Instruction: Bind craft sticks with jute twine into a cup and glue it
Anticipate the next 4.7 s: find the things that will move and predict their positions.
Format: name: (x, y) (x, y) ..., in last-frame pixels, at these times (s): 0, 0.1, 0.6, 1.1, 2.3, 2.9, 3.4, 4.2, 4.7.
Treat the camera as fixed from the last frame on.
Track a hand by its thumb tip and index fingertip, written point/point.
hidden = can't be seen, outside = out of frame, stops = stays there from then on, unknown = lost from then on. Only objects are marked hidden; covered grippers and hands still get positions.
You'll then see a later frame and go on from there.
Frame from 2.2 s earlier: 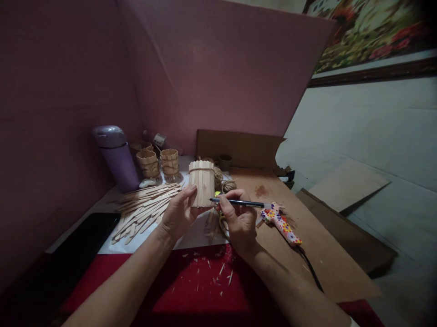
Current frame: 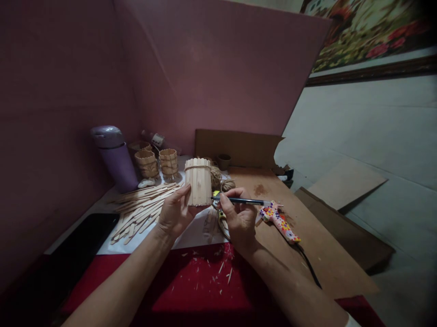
craft stick cup with twine band: (199, 182) (199, 182) (206, 187) (200, 185) stops
left hand: (192, 184)/(201, 177) (191, 184)/(200, 176) (198, 187)/(211, 185) (196, 187)/(203, 180) stops

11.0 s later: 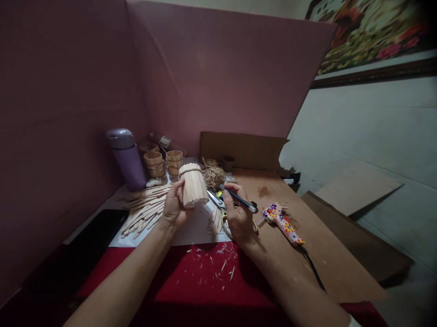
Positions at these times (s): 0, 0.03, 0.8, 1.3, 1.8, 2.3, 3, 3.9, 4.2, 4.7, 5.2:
craft stick cup with twine band: (193, 185) (193, 185) (180, 180) (176, 175) (190, 149) (191, 163) (194, 168) stops
black pen: (240, 200) (240, 200) (211, 196) (220, 198) (225, 201) (222, 201) (232, 194) (235, 195) (236, 195) (239, 194) (232, 191)
left hand: (187, 178)/(197, 176) (187, 178)/(195, 175) (189, 179)/(175, 170) (184, 170)/(166, 164) (200, 151)/(184, 140) (198, 166)/(189, 157) (186, 208)/(187, 210) (211, 199)/(212, 196) (210, 199)/(211, 196) (209, 197)/(205, 197) (211, 197)/(208, 198)
right hand: (225, 192)/(224, 187) (225, 192)/(223, 187) (213, 213)/(204, 203) (219, 196)/(217, 195) (219, 197)/(215, 197) (217, 199)/(214, 199) (224, 191)/(223, 193) (235, 190)/(229, 196) (237, 190)/(230, 196) (239, 189)/(232, 194) (239, 184)/(230, 189)

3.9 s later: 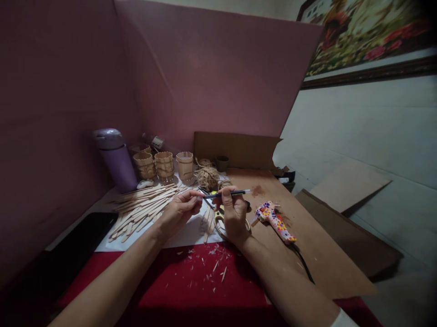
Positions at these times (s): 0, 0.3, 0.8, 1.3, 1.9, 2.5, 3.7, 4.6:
black pen: (226, 194) (227, 194) (229, 194) (224, 191) (233, 190) (229, 198) (226, 193) (183, 198)
clear pen cap: (198, 196) (197, 196) (192, 194) (192, 193) (197, 195) (203, 200) (205, 202) (179, 207)
left hand: (201, 199)/(203, 196) (200, 199)/(202, 196) (199, 197)/(196, 197) (202, 198)/(200, 198) (203, 198)/(200, 198) (204, 202)/(203, 201) (205, 204)/(203, 204) (173, 197)/(173, 191)
right hand: (225, 189)/(220, 196) (227, 189)/(221, 195) (229, 189)/(223, 194) (229, 184)/(221, 189) (232, 185)/(225, 191) (223, 195)/(218, 200) (221, 187)/(220, 195) (210, 197)/(207, 200)

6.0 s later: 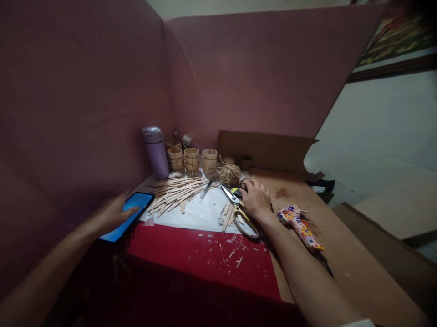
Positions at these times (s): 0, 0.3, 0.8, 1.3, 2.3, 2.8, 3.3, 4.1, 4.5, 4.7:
black smartphone: (129, 212) (125, 218) stops

